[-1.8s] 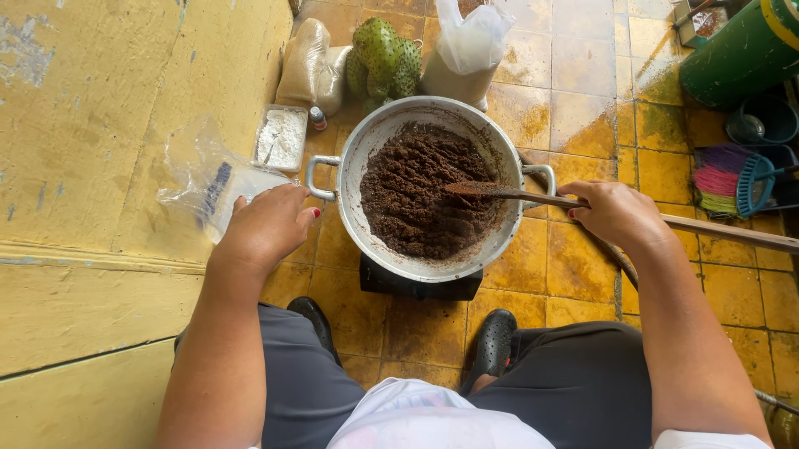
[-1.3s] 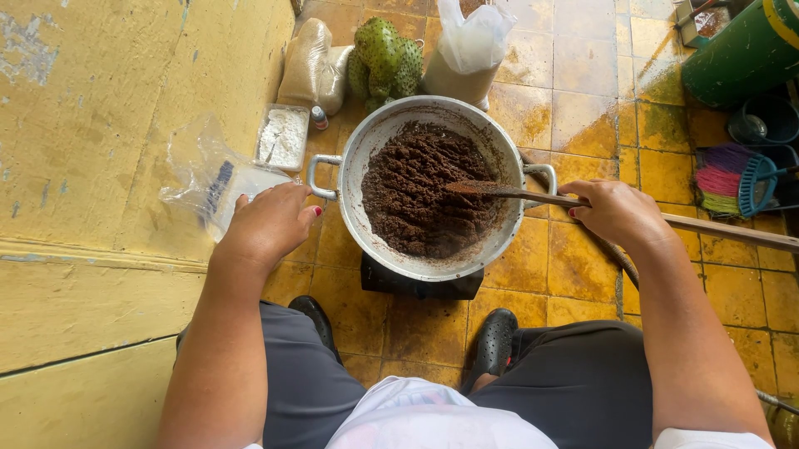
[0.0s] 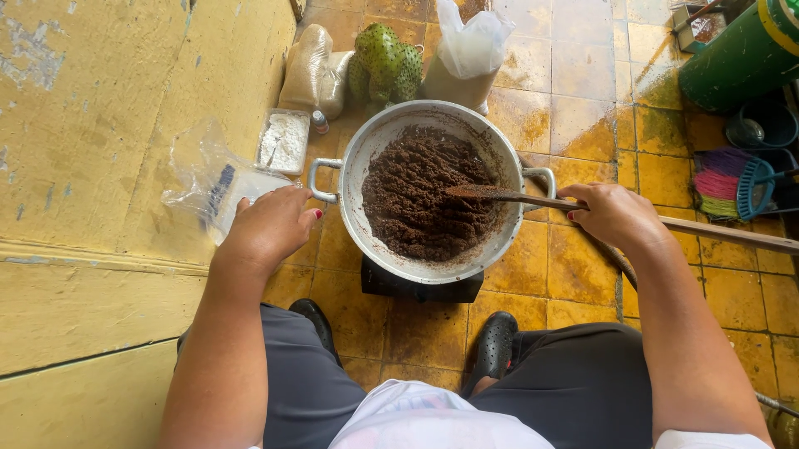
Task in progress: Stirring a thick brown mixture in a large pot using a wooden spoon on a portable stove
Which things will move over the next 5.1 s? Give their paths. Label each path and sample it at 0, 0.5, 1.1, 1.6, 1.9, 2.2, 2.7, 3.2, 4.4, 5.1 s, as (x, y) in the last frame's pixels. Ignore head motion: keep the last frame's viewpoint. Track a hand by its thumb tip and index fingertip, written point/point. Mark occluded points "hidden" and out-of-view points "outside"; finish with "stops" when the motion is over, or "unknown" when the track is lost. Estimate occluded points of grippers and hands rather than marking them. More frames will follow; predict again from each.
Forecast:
long wooden spoon: (584, 207) (585, 207) (583, 207) (585, 207) (605, 213) (633, 207) (619, 220) (550, 225) (506, 301) (510, 295)
left hand: (313, 212)/(309, 207) (312, 210)/(309, 200) (311, 211)/(308, 205) (312, 211)/(308, 202) (314, 206)/(309, 196) (305, 198)/(305, 212) (307, 183)/(312, 179) (319, 189)/(318, 180) (317, 187)/(327, 176) (310, 189)/(317, 181)
right hand: (574, 212)/(559, 196) (572, 211)/(560, 195) (576, 211)/(559, 195) (575, 212)/(559, 195) (577, 208)/(563, 194) (592, 210)/(590, 202) (575, 213)/(567, 198) (534, 222)/(515, 199) (464, 282)/(475, 268) (497, 247)/(491, 269)

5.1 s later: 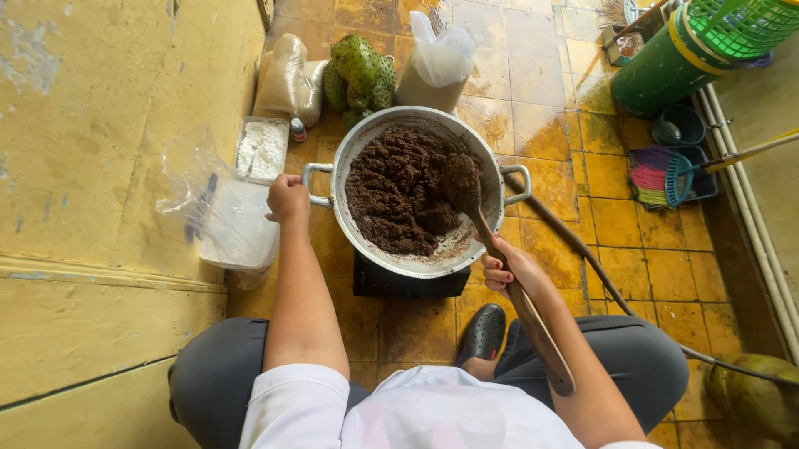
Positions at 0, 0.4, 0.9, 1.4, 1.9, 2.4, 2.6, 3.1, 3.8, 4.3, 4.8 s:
long wooden spoon: (507, 272) (494, 263) (560, 257) (447, 286) (456, 266) (482, 235) (478, 260) (453, 273) (453, 256) (558, 229) (537, 187)
right hand: (491, 229)/(488, 249) (471, 261)/(472, 239) (519, 265)/(513, 256) (422, 261)/(428, 255) (441, 237)/(428, 243) (471, 228)/(471, 222) (449, 262)/(452, 251) (441, 272)/(435, 273) (442, 227)/(428, 227) (510, 235)/(505, 221) (505, 180)/(497, 161)

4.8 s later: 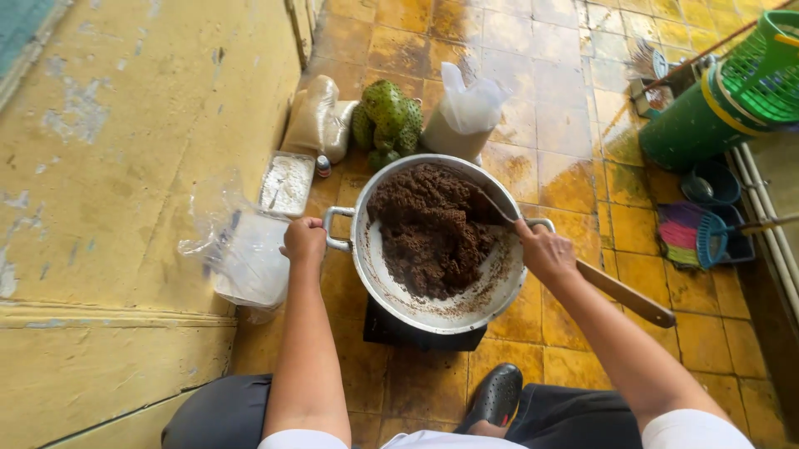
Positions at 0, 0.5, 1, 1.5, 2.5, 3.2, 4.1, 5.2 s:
long wooden spoon: (559, 254) (581, 231) (558, 189) (490, 114) (453, 149) (448, 163) (552, 274) (507, 302)
right hand: (526, 244)/(519, 224) (535, 229)/(539, 208) (530, 196)/(511, 195) (458, 150)/(447, 152) (439, 190)/(432, 198) (435, 204)/(422, 209) (504, 259)/(505, 249) (474, 283)/(468, 270)

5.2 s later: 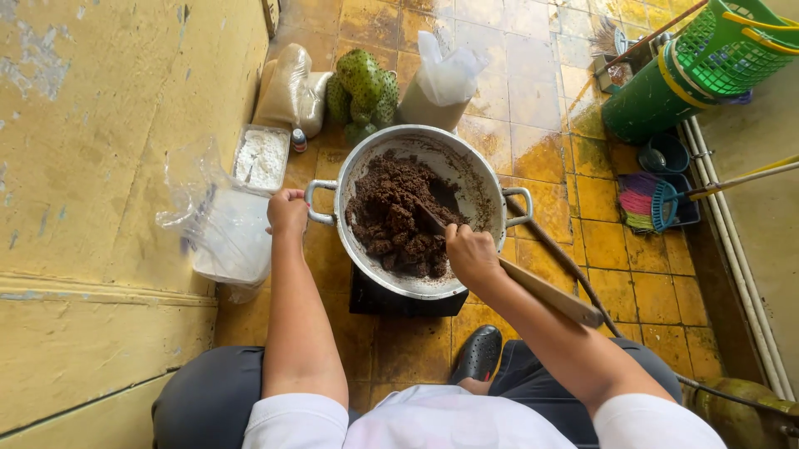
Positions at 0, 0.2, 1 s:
long wooden spoon: (494, 263) (539, 237) (499, 309)
right hand: (463, 247)/(456, 235) (498, 230)/(492, 230) (456, 275)/(463, 269)

